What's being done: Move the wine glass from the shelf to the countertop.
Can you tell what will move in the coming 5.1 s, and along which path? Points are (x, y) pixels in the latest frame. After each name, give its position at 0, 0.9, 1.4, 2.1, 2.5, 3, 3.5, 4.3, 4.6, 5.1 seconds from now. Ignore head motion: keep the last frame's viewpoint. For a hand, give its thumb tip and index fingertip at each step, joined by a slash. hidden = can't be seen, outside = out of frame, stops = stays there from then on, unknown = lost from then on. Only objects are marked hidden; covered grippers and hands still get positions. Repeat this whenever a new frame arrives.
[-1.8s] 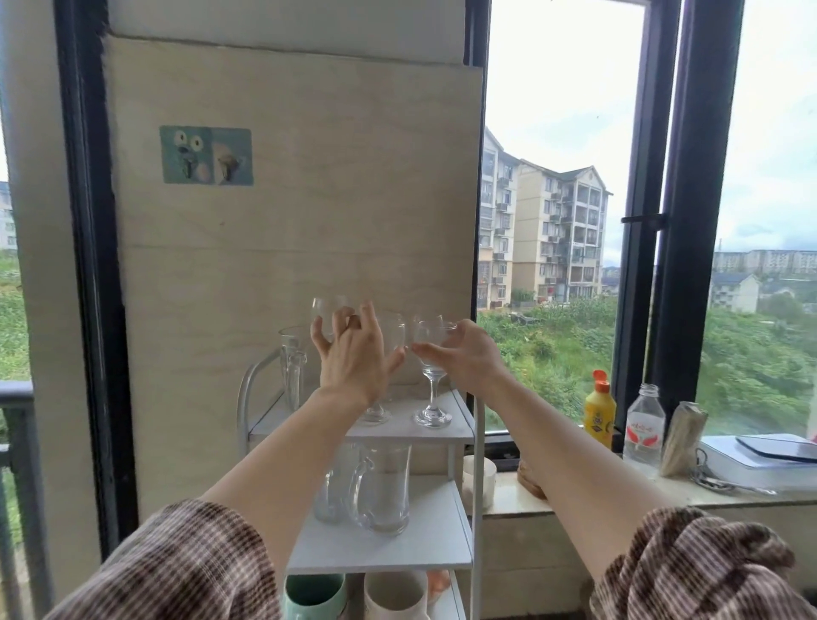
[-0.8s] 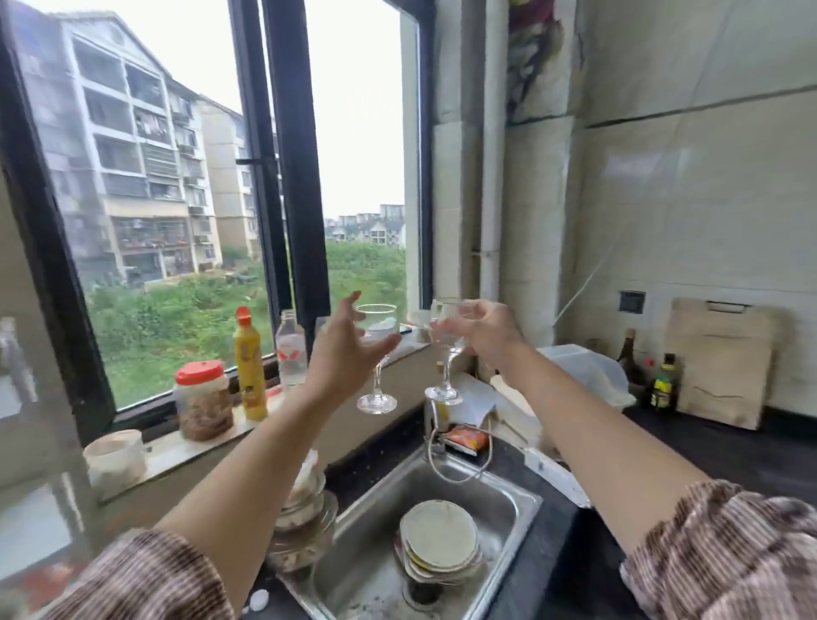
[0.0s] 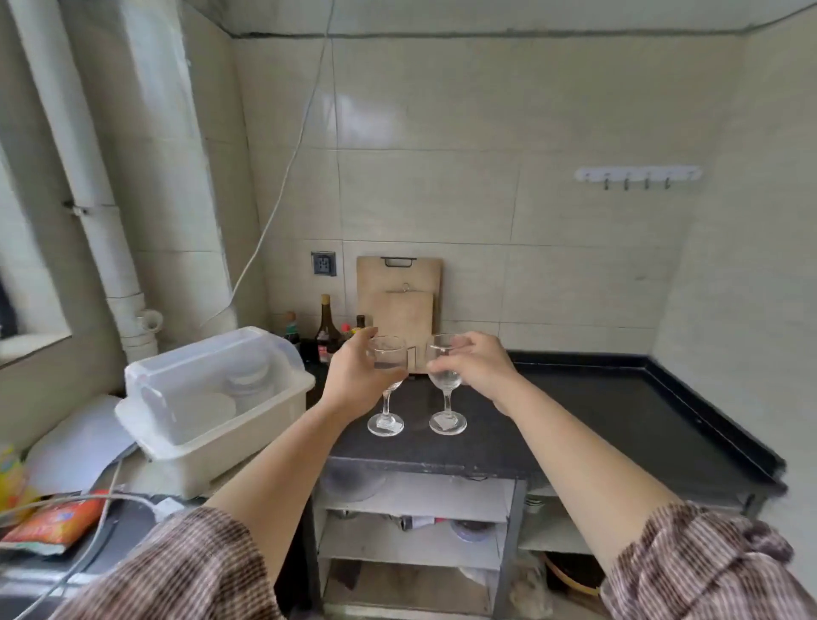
small wine glass: (387, 381) (497, 349) (503, 351) (497, 353) stops
small wine glass: (446, 381) (522, 356) (519, 358) (511, 361) stops
left hand: (407, 372)/(379, 328) (507, 347)/(496, 330) (510, 349)/(505, 337) (503, 350)/(495, 335) (497, 343)/(484, 329) (425, 355)/(411, 344) (282, 437)/(248, 414) unknown
right hand: (427, 369)/(445, 350) (515, 345)/(523, 334) (517, 349)/(520, 339) (510, 350)/(511, 340) (510, 341)/(515, 334) (445, 348)/(445, 341) (315, 407)/(306, 385) unknown

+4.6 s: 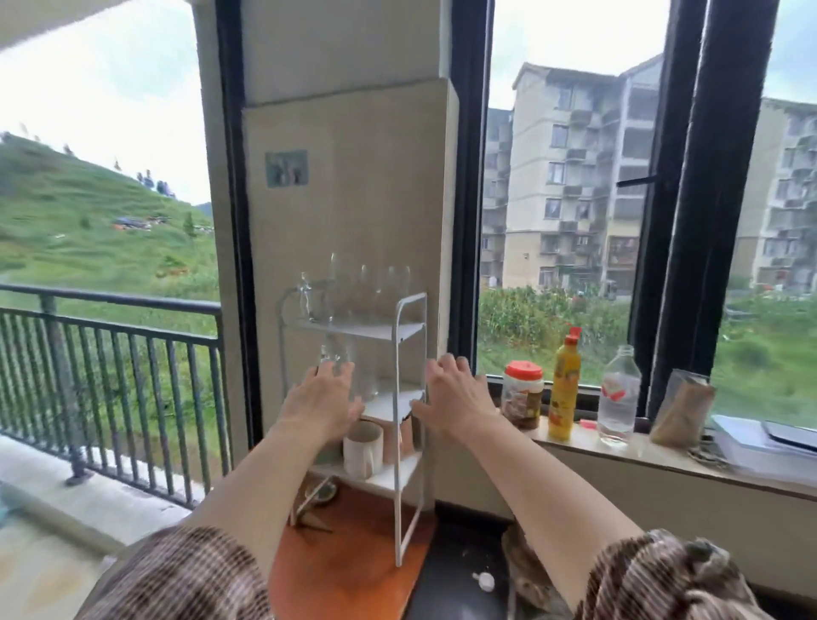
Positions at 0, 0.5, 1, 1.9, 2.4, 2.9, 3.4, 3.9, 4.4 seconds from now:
small wine glass: (371, 291) (371, 291) (373, 289) (395, 250) (634, 441) hidden hidden hidden hidden
small wine glass: (400, 291) (400, 291) (397, 292) (437, 265) (751, 505) hidden hidden hidden hidden
left hand: (360, 395)/(349, 358) (359, 291)/(356, 270) (377, 279)/(372, 257) (409, 252)/(388, 216) (668, 439)/(619, 366) unknown
right hand: (413, 398)/(428, 369) (384, 288)/(404, 272) (386, 275)/(412, 261) (427, 248)/(462, 233) (707, 464)/(787, 435) unknown

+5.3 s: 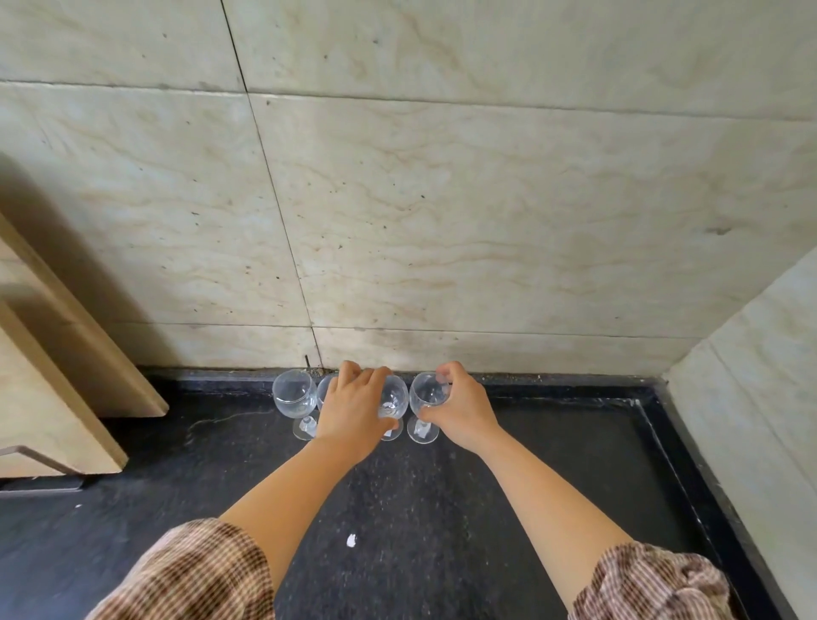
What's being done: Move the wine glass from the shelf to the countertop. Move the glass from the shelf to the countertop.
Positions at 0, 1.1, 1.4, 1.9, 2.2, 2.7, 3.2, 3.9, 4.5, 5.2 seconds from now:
left hand: (397, 414)/(388, 369) (287, 441)/(276, 393) outside unknown
right hand: (414, 410)/(433, 374) (339, 432)/(359, 400) (125, 596)/(167, 501) unknown

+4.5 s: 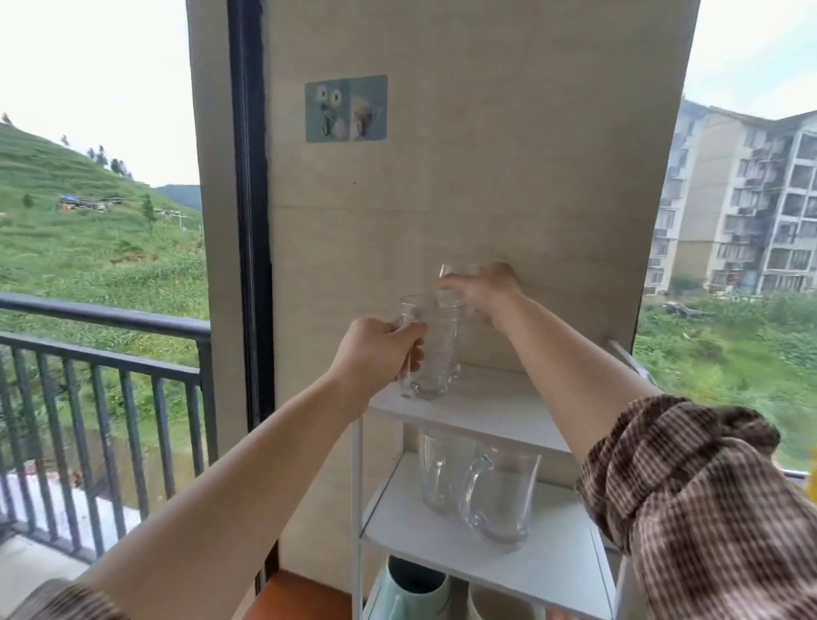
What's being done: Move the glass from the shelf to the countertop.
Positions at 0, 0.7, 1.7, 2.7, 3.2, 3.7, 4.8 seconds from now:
large wine glass: (457, 311) (646, 268) hidden hidden hidden hidden hidden
faceted glass mug: (426, 346) (514, 301) hidden hidden hidden hidden hidden
left hand: (421, 326)/(422, 353) (485, 273)/(500, 289) unknown
right hand: (435, 281)/(456, 287) (628, 206)/(665, 218) unknown

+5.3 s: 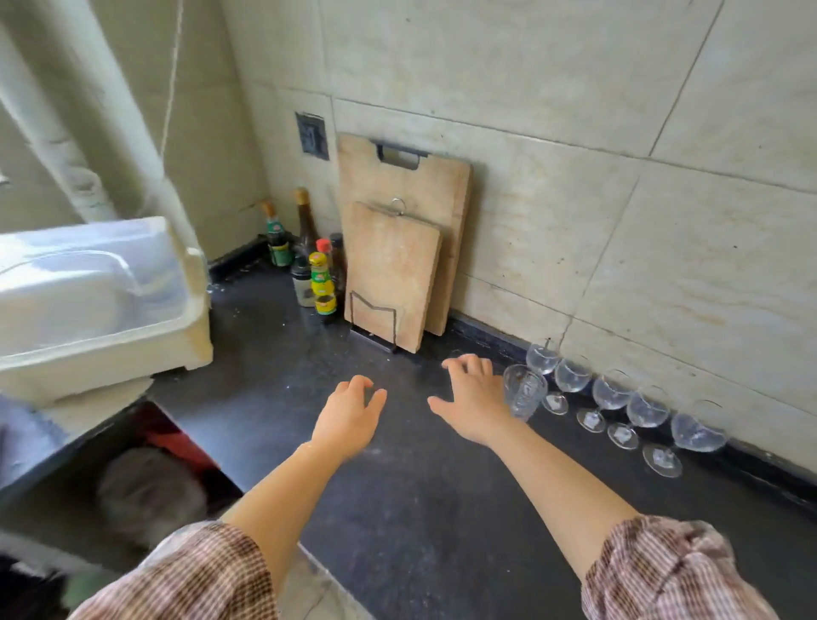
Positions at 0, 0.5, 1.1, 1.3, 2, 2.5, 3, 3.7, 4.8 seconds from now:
left hand: (380, 386)/(370, 384) outside unknown
right hand: (428, 393)/(444, 360) outside unknown

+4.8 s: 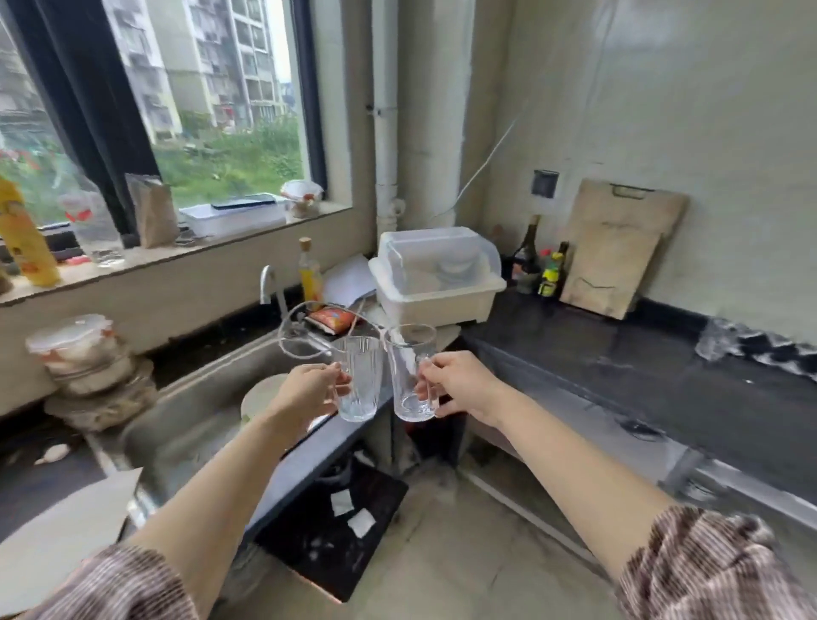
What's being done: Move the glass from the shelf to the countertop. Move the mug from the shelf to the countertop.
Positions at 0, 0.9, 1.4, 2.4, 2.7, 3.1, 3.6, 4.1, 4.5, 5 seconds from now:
ribbed glass mug: (356, 378) (659, 347) (748, 352) (764, 344) (763, 345) (762, 347) (763, 351) (763, 351) hidden hidden
smooth glass mug: (412, 372) (721, 359) (798, 363) (804, 358) (798, 361) (799, 363) (802, 367) (802, 367) hidden hidden
left hand: (338, 367)/(350, 378) (653, 333)/(656, 343) (739, 338)/(745, 345) (767, 348)/(758, 351) (762, 350)/(757, 352) (758, 353)/(749, 352) (755, 345)/(763, 347) (648, 330)/(635, 331) (518, 340)/(500, 336) (299, 384)/(265, 380)
right hand: (421, 365)/(419, 383) (740, 343)/(727, 357) (815, 349)/(805, 361) (811, 362)/(804, 364) (805, 365)/(794, 368) (805, 370)/(798, 371) (813, 362)/outside (682, 339)/(684, 331) (553, 333)/(548, 319) (355, 359)/(345, 326)

